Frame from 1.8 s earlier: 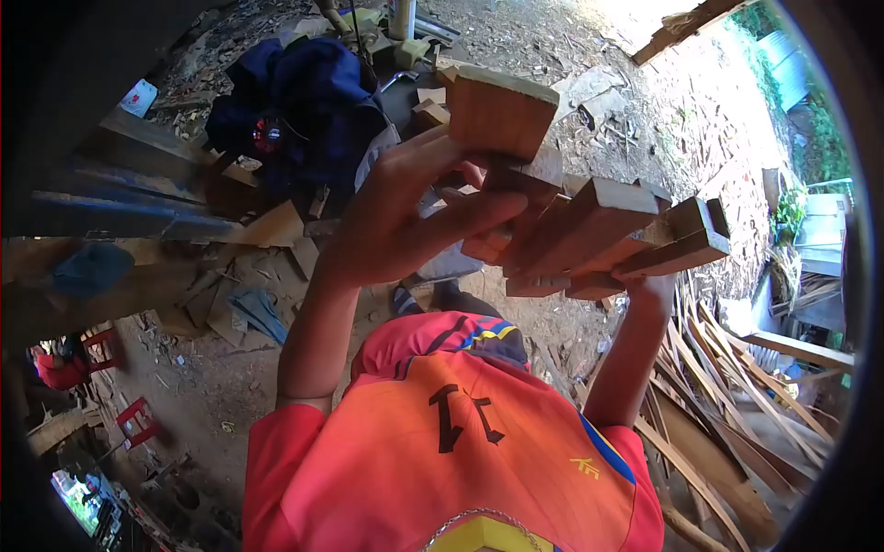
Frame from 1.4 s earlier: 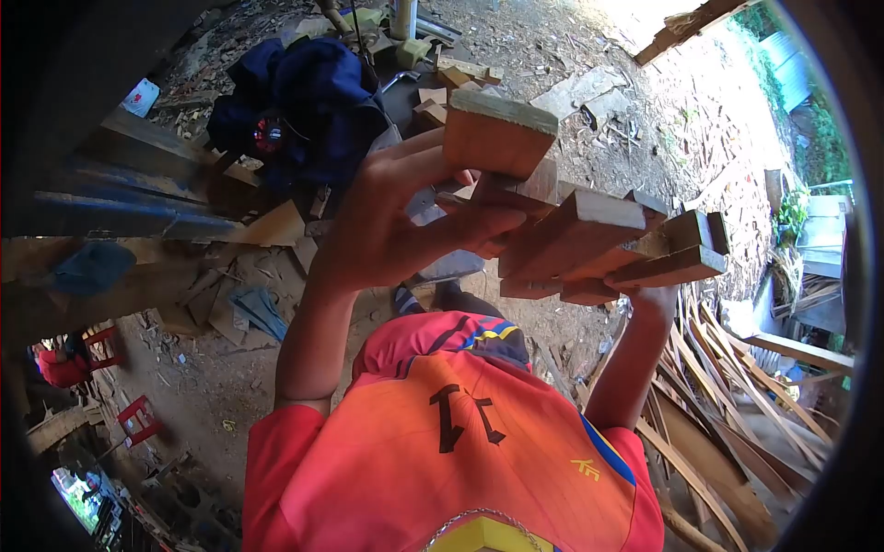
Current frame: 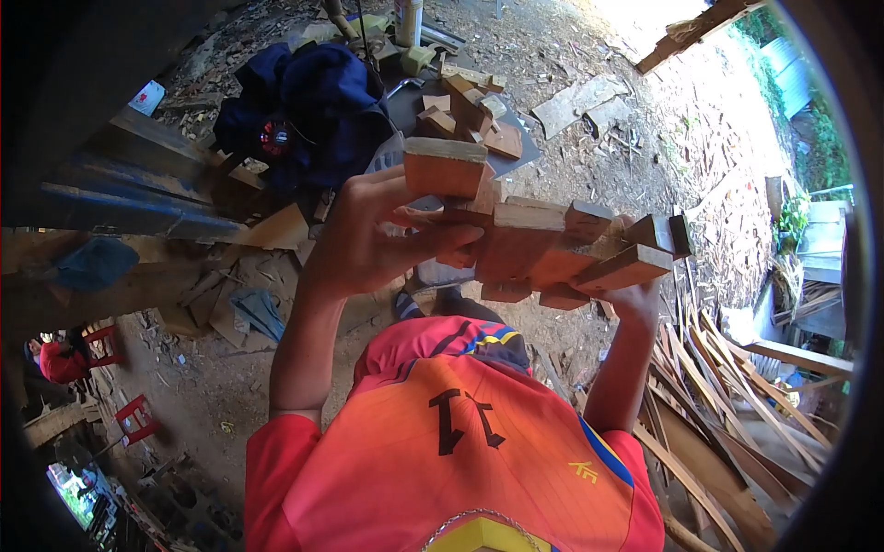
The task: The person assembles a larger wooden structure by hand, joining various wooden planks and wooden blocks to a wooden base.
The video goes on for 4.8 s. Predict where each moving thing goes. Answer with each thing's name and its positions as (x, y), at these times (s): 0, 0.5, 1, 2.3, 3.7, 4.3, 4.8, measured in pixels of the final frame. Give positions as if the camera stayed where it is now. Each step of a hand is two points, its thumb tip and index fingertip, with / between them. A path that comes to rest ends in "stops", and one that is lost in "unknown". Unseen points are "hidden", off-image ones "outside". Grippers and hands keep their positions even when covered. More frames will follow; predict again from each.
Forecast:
wide wooden assembly with protruding blocks: (539, 237) (541, 227) (553, 198) (647, 190) (593, 137) (557, 118) (524, 111)
low square plastic stool: (445, 272) (445, 272) (445, 272) (445, 272) (461, 257) stops
left hand: (469, 238)/(471, 185) (475, 225)/(474, 171) (472, 189)/(474, 121) (439, 251)/(442, 246) (458, 271)/(463, 233) (467, 230)/(464, 222) (477, 217)/(476, 206)
right hand: (579, 289)/(599, 230) (583, 280)/(611, 226) (601, 262)/(629, 200) (634, 248)/(663, 235) (588, 177)/(603, 171) (562, 145)/(573, 134) (536, 128)/(537, 122)

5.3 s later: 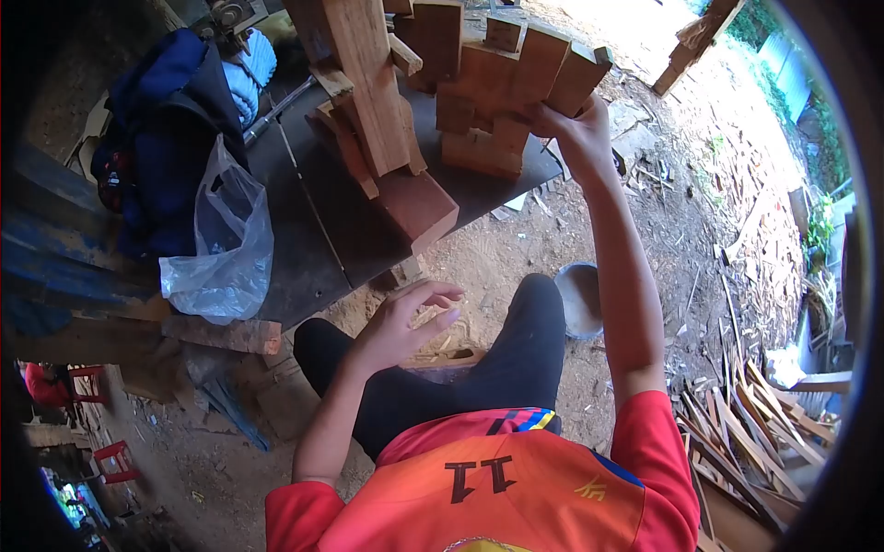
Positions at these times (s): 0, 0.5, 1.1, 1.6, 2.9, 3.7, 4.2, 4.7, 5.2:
wide wooden assembly with protruding blocks: (497, 76) (499, 77) (636, 13) (515, 98) (500, 116) (510, 121) stops
left hand: (455, 316)/(458, 293) (461, 316)/(464, 294) (393, 300)/(402, 282) (433, 305)/(439, 293) (450, 280)/(454, 268) (450, 269)/(454, 253) (452, 244)/(460, 231) (455, 246)/(457, 220) (447, 245)/(455, 221)
right hand: (527, 104)/(532, 93) (525, 104)/(528, 91) (639, 73)/(657, 54) (560, 149)/(568, 114) (535, 167)/(520, 120) (581, 219)/(577, 151) (580, 205)/(582, 140) (568, 194)/(570, 141) (549, 203)/(529, 164)

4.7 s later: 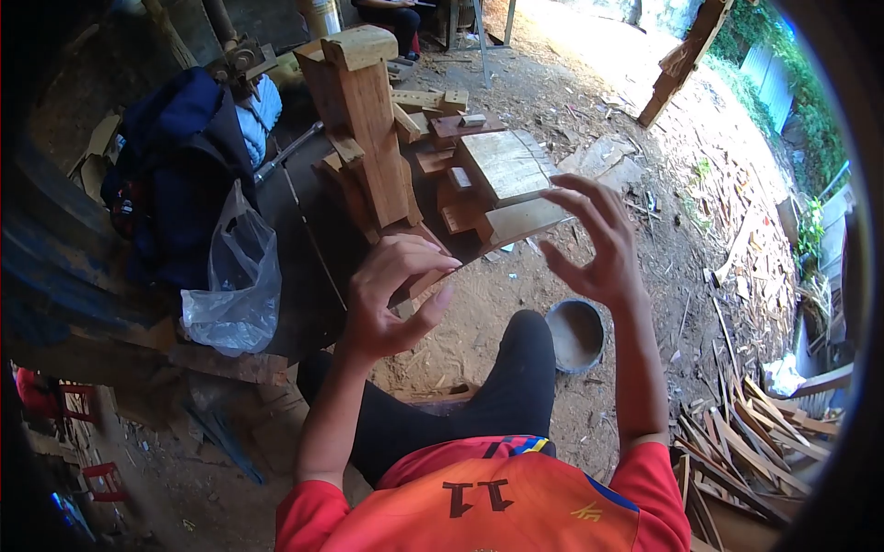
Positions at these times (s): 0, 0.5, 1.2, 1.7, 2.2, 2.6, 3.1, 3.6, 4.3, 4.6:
small wooden figure with pivoting limbs: (431, 101) (431, 101) (431, 101) (431, 101) (431, 101) (429, 69) (428, 27) (593, 90) (448, 337) (415, 357)
left hand: (448, 289)/(450, 266) (441, 289)/(447, 267) (442, 291)/(448, 270) (440, 292)/(446, 271) (439, 293)/(445, 269) (439, 297)/(443, 270) (443, 303)/(446, 270) (444, 304)/(435, 250) (479, 279)/(481, 181) (419, 279)/(445, 185)
right hand: (547, 239)/(547, 192) (532, 247)/(512, 214) (529, 247)/(513, 216) (532, 214)/(531, 170) (439, 102)/(443, 73) (434, 119)/(440, 98) (466, 66)/(477, 54) (598, 155)/(586, 114) (514, 342)/(477, 248) (476, 358)/(503, 230)

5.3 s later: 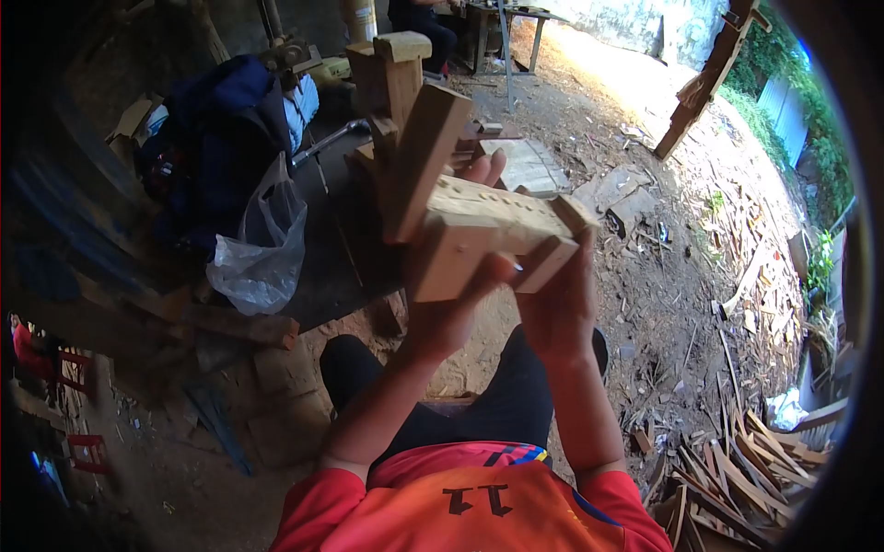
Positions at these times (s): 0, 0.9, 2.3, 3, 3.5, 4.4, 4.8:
small wooden figure with pivoting limbs: (483, 214) (496, 147) (550, 128) (528, 187) (583, 205) (577, 202) (573, 203)
left hand: (514, 265)/(464, 161) (537, 175)/(502, 122) (583, 195)/(542, 136) (557, 195)/(534, 150) (582, 234)/(553, 185) (569, 234)/(538, 193) (573, 247)/(529, 198)
right hand: (598, 228)/(544, 195) (528, 250)/(596, 119) (526, 246)/(538, 206) (563, 275)/(611, 170) (577, 235)/(581, 219) (602, 218)/(577, 188) (575, 229)/(610, 163)

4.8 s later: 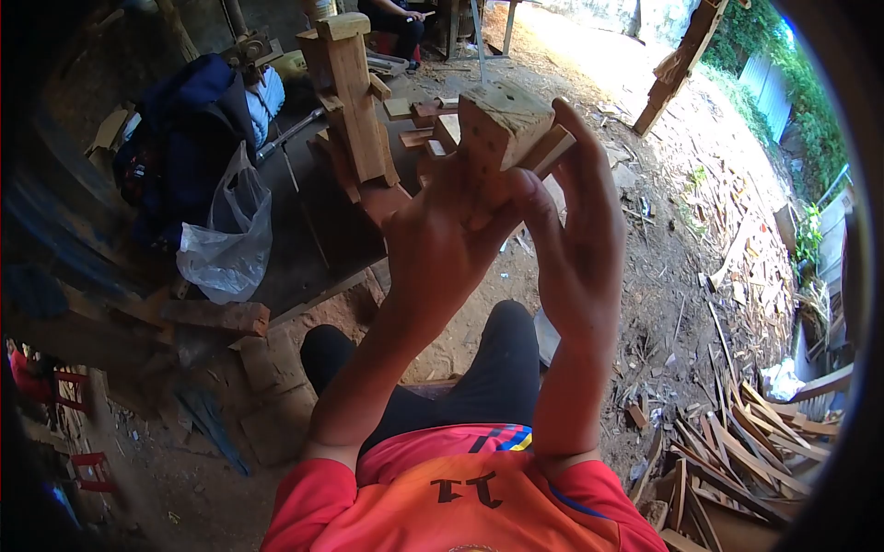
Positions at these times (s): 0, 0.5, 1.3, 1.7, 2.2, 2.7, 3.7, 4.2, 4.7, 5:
small wooden figure with pivoting limbs: (501, 145) (514, 160) (506, 221) (508, 217) (512, 203) (513, 202) (470, 127) (513, 106) (528, 105) (581, 91)
left hand: (527, 204)/(475, 158) (532, 226)/(508, 177) (472, 242)/(516, 219) (497, 230)/(518, 187) (518, 245)/(518, 170) (512, 256)/(515, 182) (489, 137)/(491, 125) (533, 72)/(498, 52) (555, 80)/(514, 56) (607, 119)/(555, 75)
right hand: (519, 181)/(553, 111) (537, 210)/(569, 106) (549, 251)/(580, 155) (538, 224)/(584, 160) (585, 168)/(556, 148) (582, 156)/(539, 161) (504, 211)/(507, 163) (524, 176)/(531, 131) (534, 171)/(539, 125) (557, 160)/(567, 114)

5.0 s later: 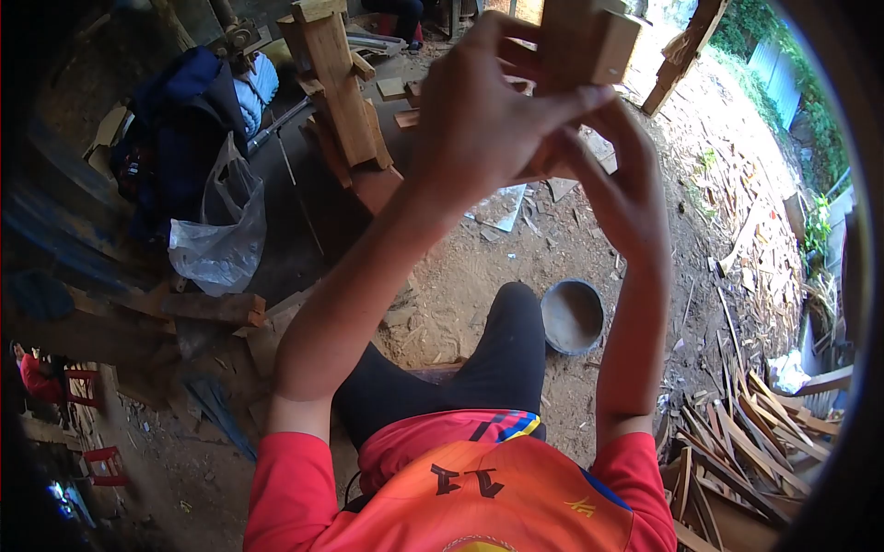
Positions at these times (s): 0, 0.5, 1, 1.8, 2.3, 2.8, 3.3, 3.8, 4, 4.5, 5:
small wooden figure with pivoting limbs: (580, 62) (659, 148) (532, 10) (377, 26) hidden hidden hidden hidden hidden hidden hidden
tall wooden figure on a block base: (338, 94) (338, 94) (338, 94) (338, 94) (338, 94) (336, 96) (354, 81) (335, 77) (328, 84) (334, 91) (342, 95)
left hand: (610, 92)/(551, 45) (531, 75)/(514, 50) (323, 128)/(267, 103) (325, 132)/(279, 111) (323, 139)/(283, 121) (261, 175)/(252, 150) (274, 163)/(252, 145) (302, 186)/(267, 164) (308, 192)/(260, 174) (347, 193)/(291, 184) (382, 210)/(306, 171)
right hand: (556, 139)/(566, 88) (656, 159)/(645, 144) (522, 20)/(527, 9) (381, 58)/(378, 52) outside (304, 47)/(331, 41) (346, 12)/(356, 19) outside outside (331, 3)/(307, 3) (329, 8)/(304, 14)

